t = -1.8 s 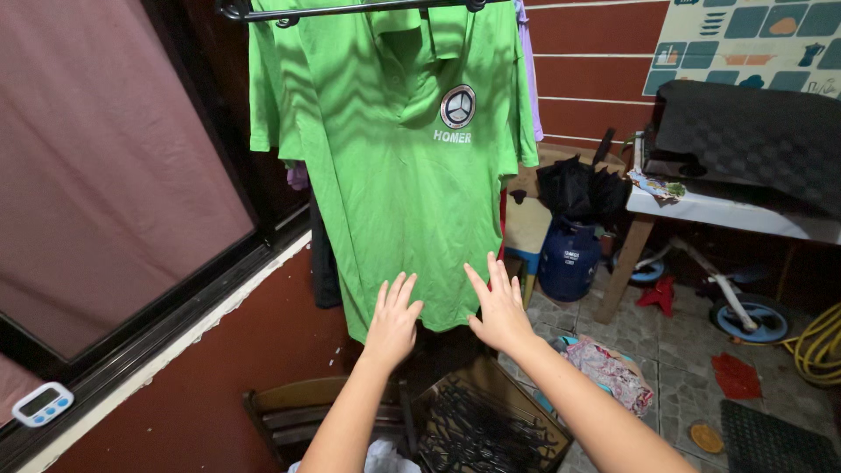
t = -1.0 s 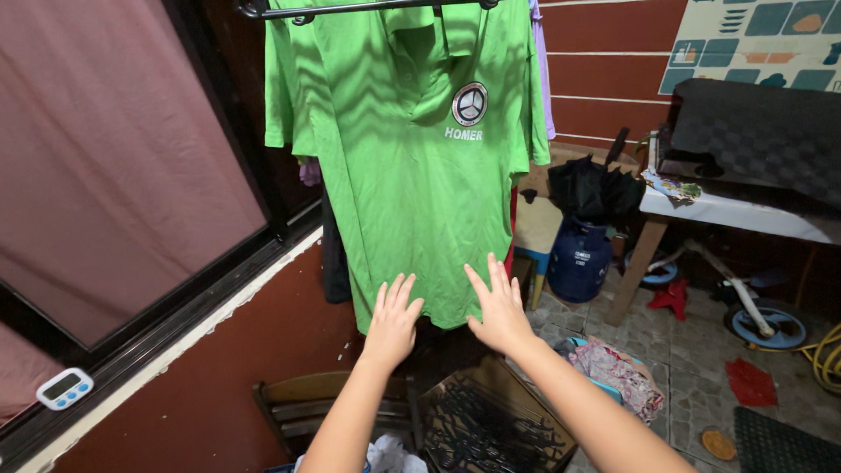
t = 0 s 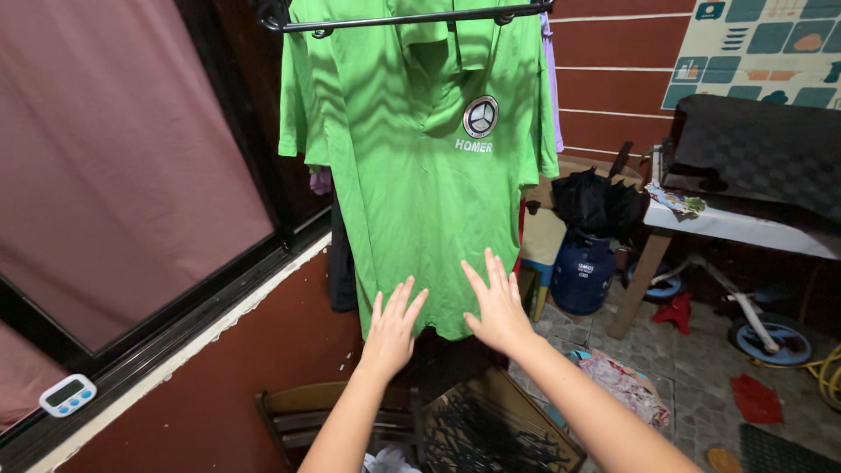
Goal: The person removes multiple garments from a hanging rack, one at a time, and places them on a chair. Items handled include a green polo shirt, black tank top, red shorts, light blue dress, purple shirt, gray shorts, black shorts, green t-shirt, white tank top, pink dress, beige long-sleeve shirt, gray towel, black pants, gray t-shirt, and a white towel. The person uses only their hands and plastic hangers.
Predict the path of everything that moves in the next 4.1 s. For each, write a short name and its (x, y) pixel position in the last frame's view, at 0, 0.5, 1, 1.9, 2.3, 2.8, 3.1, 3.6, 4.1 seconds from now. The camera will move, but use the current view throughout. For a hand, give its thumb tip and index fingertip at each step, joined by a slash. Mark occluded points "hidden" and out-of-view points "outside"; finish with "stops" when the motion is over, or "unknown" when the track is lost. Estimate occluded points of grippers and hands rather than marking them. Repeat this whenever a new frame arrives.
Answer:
small bunch of black hangers: (407, 18) (407, 18) outside (483, 293) (517, 414) (519, 456) (514, 456) hidden hidden
large pile of black hangers: (489, 440) (489, 440) (489, 440) (489, 440) (489, 440) (489, 440) (524, 440) (515, 446) (501, 470)
left hand: (403, 331)/(424, 289) (377, 184)/(395, 132) (356, 157)/(372, 115) (462, 296)/(460, 286) (486, 406)/(489, 386) outside/(477, 447) outside/(479, 453) outside outside
right hand: (467, 320)/(464, 262) (469, 50)/outside outside (532, 296)/(534, 287) (548, 427)/(543, 419) (547, 445)/(552, 430) (539, 439)/(540, 431) (532, 449)/(522, 432) outside/(510, 469)

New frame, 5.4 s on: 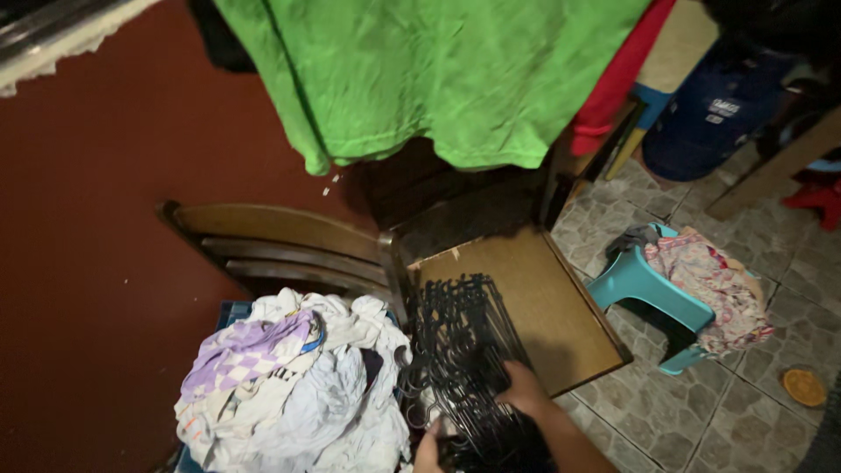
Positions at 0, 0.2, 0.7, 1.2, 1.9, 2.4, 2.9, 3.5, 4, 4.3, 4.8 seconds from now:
large pile of black hangers: (470, 374) (466, 377) (448, 382) (461, 380) (455, 382) (454, 385) (489, 390) stops
green polo shirt: (420, 76) (420, 76) (420, 76) (420, 76) (420, 76) (420, 76) (420, 76) (420, 76) outside outside outside
left hand: (444, 410)/(441, 408) (447, 414)/(437, 408) (412, 412)/(433, 406) (421, 406)/(427, 409) (429, 423)/(409, 413) (419, 426)/(409, 402) (424, 308)/(435, 285) unknown
right hand: (494, 399)/(495, 365) (494, 402)/(496, 367) (444, 439)/(454, 390) (460, 403)/(481, 375) (465, 411)/(485, 375) (480, 405)/(497, 367) (493, 261)/(498, 202) unknown

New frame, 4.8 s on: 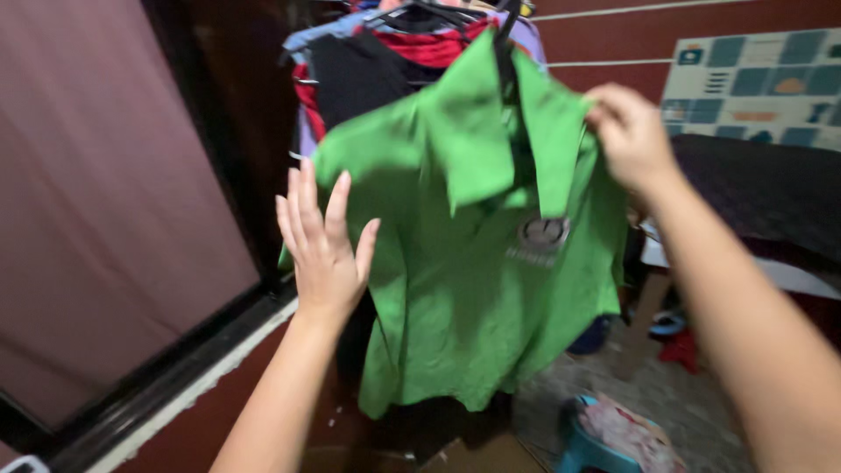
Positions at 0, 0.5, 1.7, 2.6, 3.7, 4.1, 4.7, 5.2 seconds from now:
green polo shirt: (467, 243) (509, 346) (504, 402) (473, 442) (571, 439) (501, 452) stops
wide black plastic hanger: (506, 72) (532, 188) (537, 316) (574, 329) (765, 392) (654, 372) (481, 71) outside
left hand: (374, 223)/(345, 179) (422, 237)/(412, 243) (516, 342)/(478, 352) (504, 304)/(488, 320) (513, 364)/(496, 350) (515, 347)/(523, 344) (319, 193)/(284, 138) (310, 215)/(293, 168)
right hand: (595, 116)/(585, 111) (619, 211)/(607, 213) (649, 267)/(642, 266) (689, 318)/(658, 311) outside (782, 397)/(759, 383) (678, 83)/(662, 89) outside

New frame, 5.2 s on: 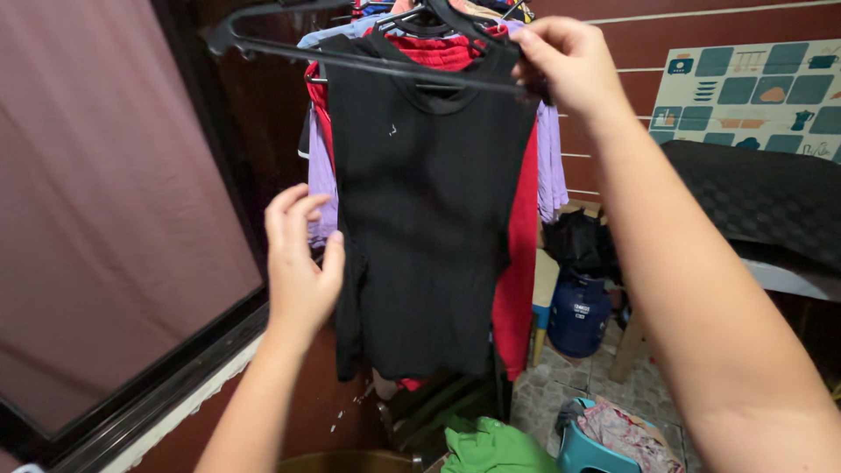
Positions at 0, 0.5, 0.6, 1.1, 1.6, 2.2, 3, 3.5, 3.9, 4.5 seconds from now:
wide black plastic hanger: (388, 46) (412, 61) stops
black tank top: (423, 217) (423, 217) (423, 222) (445, 211) (505, 294) (591, 427) (517, 468) (493, 451) (535, 385) (507, 452)
thin dark hanger: (434, 84) (434, 84) (428, 53) (480, 121) (523, 178) (544, 306) (524, 366) (651, 345) (674, 341) (584, 377)
left hand: (335, 234)/(323, 197) (373, 238)/(367, 203) (372, 241)/(368, 206) (375, 256)/(372, 224) (441, 260)/(429, 220) (495, 306)/(486, 317) (506, 334)/(499, 338) (478, 324)/(483, 332) (493, 304)/(506, 302) (454, 370)/(454, 364)
right hand: (521, 31)/(511, 36) (516, 86)/(517, 66) (512, 92)/(518, 71) (558, 54)/(556, 62) (616, 211)/(611, 216) (651, 315)/(649, 308) (610, 350)/(599, 335) (714, 379)/(716, 373) (734, 389)/(736, 384) (642, 393)/(644, 386)

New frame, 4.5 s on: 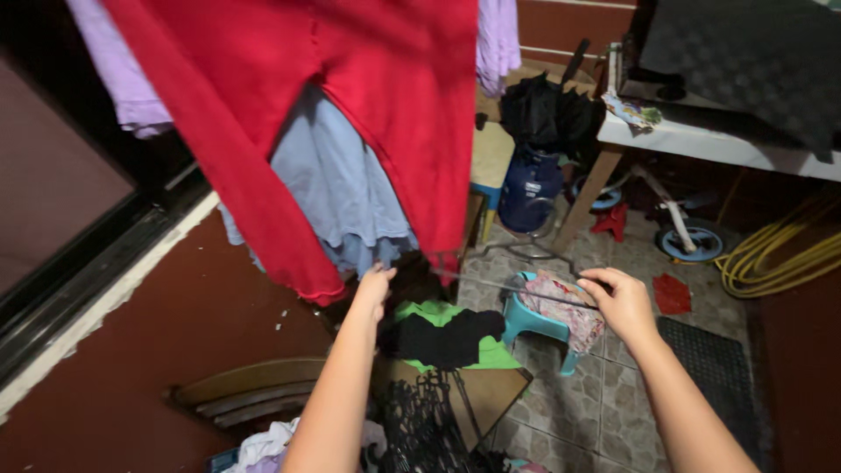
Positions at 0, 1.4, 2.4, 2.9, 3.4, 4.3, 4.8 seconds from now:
red pants: (315, 66) (333, 40) (379, 125) (437, 280) (454, 337) (455, 408) (525, 291)
thin black plastic hanger: hidden hidden outside (409, 144) (351, 165) (680, 187) (715, 196)
left hand: (396, 268)/(397, 261) (242, 78)/outside (273, 140)/(234, 52) (329, 201)/(329, 185) (312, 222)/(292, 215) (443, 224)/(425, 217) (442, 220)/(432, 212)
right hand: (583, 284)/(586, 276) outside outside (538, 142)/(526, 132) (611, 173)/(604, 167) (793, 219)/(788, 205) (823, 255)/(811, 254)

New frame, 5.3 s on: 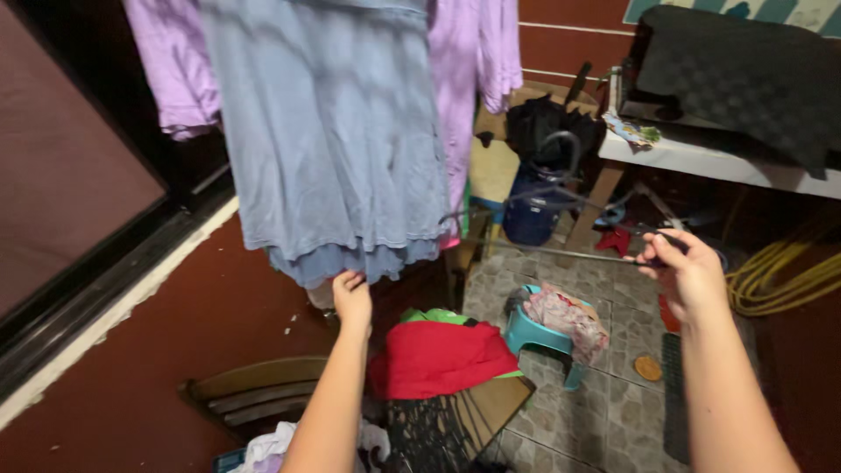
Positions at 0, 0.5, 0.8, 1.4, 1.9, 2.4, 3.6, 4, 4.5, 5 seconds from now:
thin black plastic hanger: (559, 223) (432, 81) outside outside outside outside hidden hidden hidden hidden
light blue dress: (335, 118) (335, 118) (335, 118) (335, 118) (340, 70) (375, 73) (433, 324) (422, 334) (434, 344) (509, 305)
slim black hanger: hidden hidden hidden hidden hidden hidden (407, 210) (442, 235) (605, 228) (641, 222)
left hand: (363, 281)/(353, 273) (185, 102)/(175, 61) outside (242, 59)/(212, 3) (261, 82)/(244, 30) (277, 137)/(268, 93) (357, 216)/(345, 212) (390, 236)/(387, 226) (422, 236)/(420, 245) (420, 238)/(429, 238)
right hand: (658, 239)/(652, 238) (636, 60)/(614, 70) outside outside outside outside (507, 184)/(499, 180) (555, 187)/(542, 179) (664, 247)/(660, 244) (711, 273)/(703, 273)

